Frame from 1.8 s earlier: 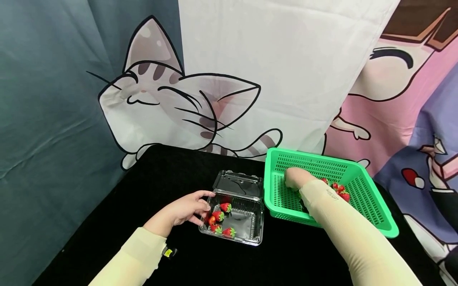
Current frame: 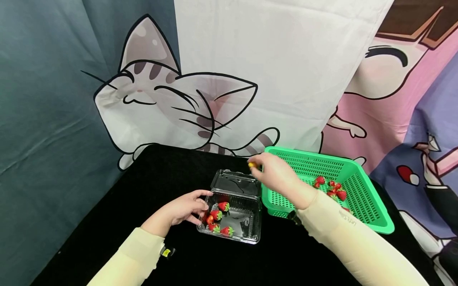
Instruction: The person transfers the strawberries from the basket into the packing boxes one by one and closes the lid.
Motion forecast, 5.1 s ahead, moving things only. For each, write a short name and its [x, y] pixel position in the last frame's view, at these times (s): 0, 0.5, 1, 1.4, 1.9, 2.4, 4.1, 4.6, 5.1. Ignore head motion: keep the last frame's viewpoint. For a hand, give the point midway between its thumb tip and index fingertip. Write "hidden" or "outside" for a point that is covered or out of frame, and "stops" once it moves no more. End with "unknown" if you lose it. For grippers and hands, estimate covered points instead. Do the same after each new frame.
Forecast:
small red-orange strawberry: [252, 165] [226, 219] [221, 223] stops
red strawberry: [321, 180] [321, 180] [321, 180] [321, 180] [321, 180] hidden hidden [321, 182] [316, 172]
right hand: [250, 168] [226, 221] [219, 226] [221, 222] [241, 191] [285, 157] unknown

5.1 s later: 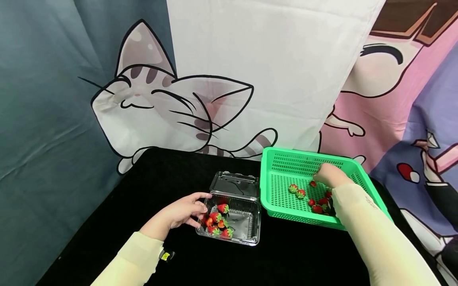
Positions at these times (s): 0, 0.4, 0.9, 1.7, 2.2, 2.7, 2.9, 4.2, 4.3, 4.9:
red strawberry: [315, 172] [311, 162] [278, 167] [238, 231] stops

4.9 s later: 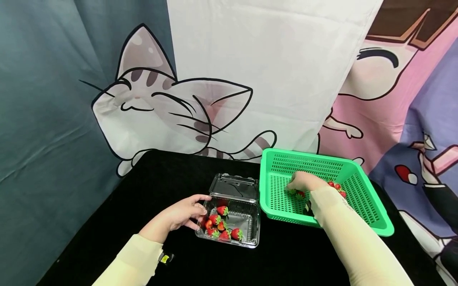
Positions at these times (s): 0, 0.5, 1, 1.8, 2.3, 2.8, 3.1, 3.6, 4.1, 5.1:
red strawberry: [292, 190] [292, 190] [289, 185] [290, 155] [253, 199] [240, 229] [238, 234] [235, 235] [233, 230] [233, 230]
right hand: [289, 190] [288, 191] [287, 185] [286, 157] [248, 201] [237, 232] [235, 240] [234, 240] [235, 239] [230, 235]

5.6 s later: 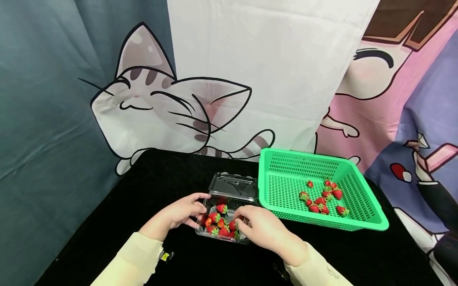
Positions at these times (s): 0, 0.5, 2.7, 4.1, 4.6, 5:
red strawberry: hidden hidden hidden [252, 220] [246, 228] [245, 227]
right hand: [234, 223] [273, 207] unknown

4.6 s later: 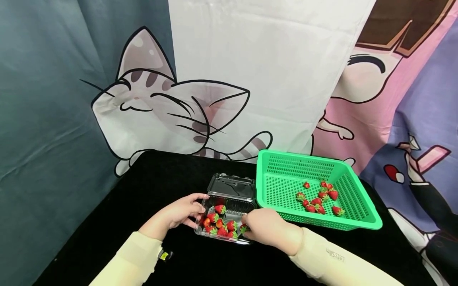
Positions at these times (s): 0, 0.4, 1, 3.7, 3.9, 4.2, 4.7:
red strawberry: hidden hidden hidden hidden hidden [307, 202] [292, 187]
right hand: [246, 235] [245, 233] [238, 229] unknown

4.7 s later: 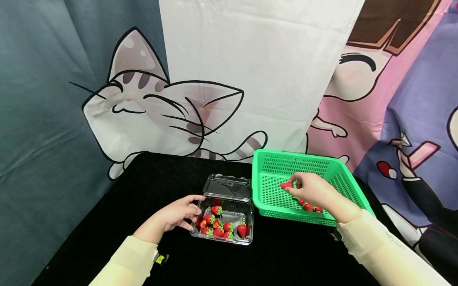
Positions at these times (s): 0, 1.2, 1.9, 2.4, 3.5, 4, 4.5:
red strawberry: [287, 186] [237, 234] stops
right hand: [286, 191] [239, 240] [237, 236] [254, 206] [315, 211] unknown

